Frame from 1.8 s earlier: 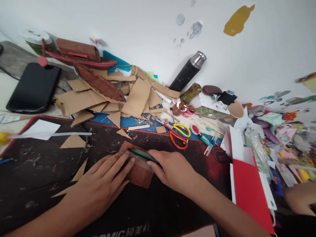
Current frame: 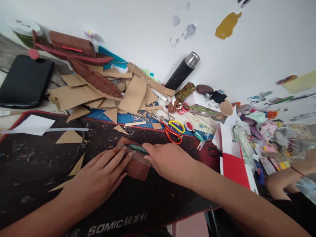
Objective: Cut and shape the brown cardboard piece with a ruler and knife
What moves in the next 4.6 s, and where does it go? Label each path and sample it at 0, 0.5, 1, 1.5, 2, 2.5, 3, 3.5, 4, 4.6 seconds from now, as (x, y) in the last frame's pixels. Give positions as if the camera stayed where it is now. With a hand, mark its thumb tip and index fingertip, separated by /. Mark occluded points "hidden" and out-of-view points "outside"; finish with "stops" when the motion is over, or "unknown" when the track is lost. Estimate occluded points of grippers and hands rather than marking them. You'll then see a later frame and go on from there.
right hand: (146, 157)/(145, 151) (144, 156)/(147, 152) (147, 157)/(145, 152) (146, 157)/(148, 154) (147, 158)/(149, 155) (148, 158)/(147, 153) (148, 158)/(148, 154) (148, 159)/(147, 154) (152, 156)/(151, 154) (150, 158)/(150, 156)

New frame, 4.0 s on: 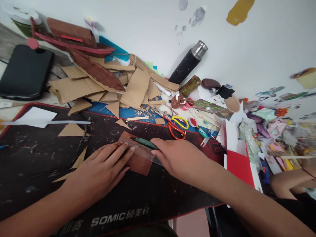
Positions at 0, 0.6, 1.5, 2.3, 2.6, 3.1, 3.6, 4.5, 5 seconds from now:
green utility knife: (148, 144) (147, 146) (145, 146) (143, 145) (143, 144) (145, 146) (141, 145) (144, 145) (141, 144)
right hand: (155, 152)/(154, 149) (153, 153)/(153, 151) (151, 154)/(148, 147) (150, 152)/(149, 149) (150, 152)/(149, 148) (153, 154)/(151, 150) (151, 154)/(145, 143) (151, 153)/(149, 148) (149, 151)/(147, 148)

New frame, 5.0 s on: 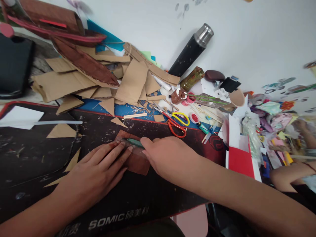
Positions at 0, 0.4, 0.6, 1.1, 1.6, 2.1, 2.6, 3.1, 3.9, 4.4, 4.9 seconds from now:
brown cardboard piece: (132, 153) (133, 153) (133, 154) (133, 153) (133, 153) (130, 156) (135, 151) (134, 150) (128, 136) (122, 124) (121, 116)
green utility knife: (139, 144) (140, 143) (142, 144) (141, 144) (152, 144) (148, 147) (156, 134) (157, 135) (163, 120) (167, 125) (172, 131)
clear plastic ruler: (136, 149) (136, 149) (137, 150) (136, 150) (137, 152) (132, 154) (147, 131) (154, 125) (172, 165) (172, 165) hidden
left hand: (119, 168)/(135, 148) (119, 169)/(135, 148) (121, 169)/(135, 148) (121, 167)/(136, 148) (122, 165)/(132, 152) (120, 158)/(121, 139) (126, 164)/(123, 145) (121, 148)/(120, 130) (116, 120)/(108, 114) (106, 118)/(98, 107) unknown
right hand: (147, 151)/(146, 147) (147, 150)/(147, 146) (151, 152)/(149, 148) (152, 153)/(148, 147) (149, 155)/(147, 143) (147, 158)/(147, 143) (156, 140)/(157, 135) (153, 140)/(153, 135) (160, 126)/(158, 119) (144, 113)/(143, 106) (145, 120)/(140, 121)

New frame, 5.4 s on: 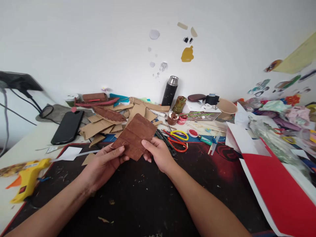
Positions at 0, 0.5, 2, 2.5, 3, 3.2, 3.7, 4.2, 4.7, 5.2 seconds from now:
brown cardboard piece: (135, 137) (133, 139) (122, 137) (123, 137) (123, 138) (121, 137) (119, 138) (120, 139) (123, 143) (129, 141)
left hand: (125, 147)/(124, 144) (126, 151)/(125, 147) (126, 152)/(129, 144) (125, 152)/(129, 142) (129, 151)/(129, 146) (130, 150)/(129, 147) (127, 152)/(127, 149) (127, 150)/(127, 145) (130, 157)/(124, 157) (133, 157)/(130, 153)
right hand: (141, 140)/(143, 147) (140, 141)/(143, 147) (133, 147)/(136, 152) (134, 148)/(138, 153) (133, 146)/(137, 151) (132, 149)/(136, 152) (131, 150)/(134, 153) (132, 148)/(135, 151) (131, 149)/(134, 152) (135, 144)/(137, 149)

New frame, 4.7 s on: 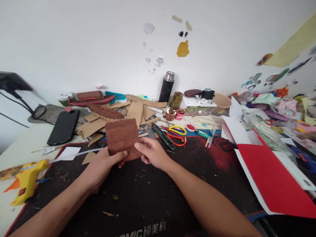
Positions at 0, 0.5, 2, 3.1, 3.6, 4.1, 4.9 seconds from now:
brown cardboard piece: (123, 140) (129, 138) (135, 140) (137, 142) stops
left hand: (130, 153)/(124, 154) (134, 152)/(130, 149) (131, 151)/(131, 147) (131, 150)/(131, 149) (132, 150)/(132, 148) (130, 150)/(133, 145) (130, 149)/(133, 145)
right hand: (131, 145)/(135, 148) (135, 140)/(138, 145) (132, 144)/(140, 146) (131, 145)/(140, 151) (129, 146)/(137, 153) (129, 147)/(138, 150) (130, 147)/(139, 149)

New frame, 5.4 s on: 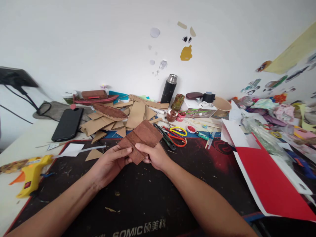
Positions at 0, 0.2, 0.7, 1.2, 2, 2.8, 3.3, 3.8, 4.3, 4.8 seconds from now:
brown cardboard piece: (140, 142) (140, 141) (140, 141) (139, 141) (126, 140) (132, 136) (139, 132) (123, 126) (133, 137) (142, 146)
green utility knife: (166, 139) (166, 139) (166, 139) (166, 139) (166, 139) (166, 139) (166, 139) (166, 139) (166, 139) (160, 134)
right hand: (134, 146)/(142, 147) (134, 145)/(141, 146) (133, 145)/(141, 146) (134, 145)/(141, 147) (136, 145)/(133, 148) (136, 145)/(138, 155) (140, 137)/(145, 150) (136, 142)/(137, 148) (159, 131)/(163, 130) (161, 136)/(166, 134)

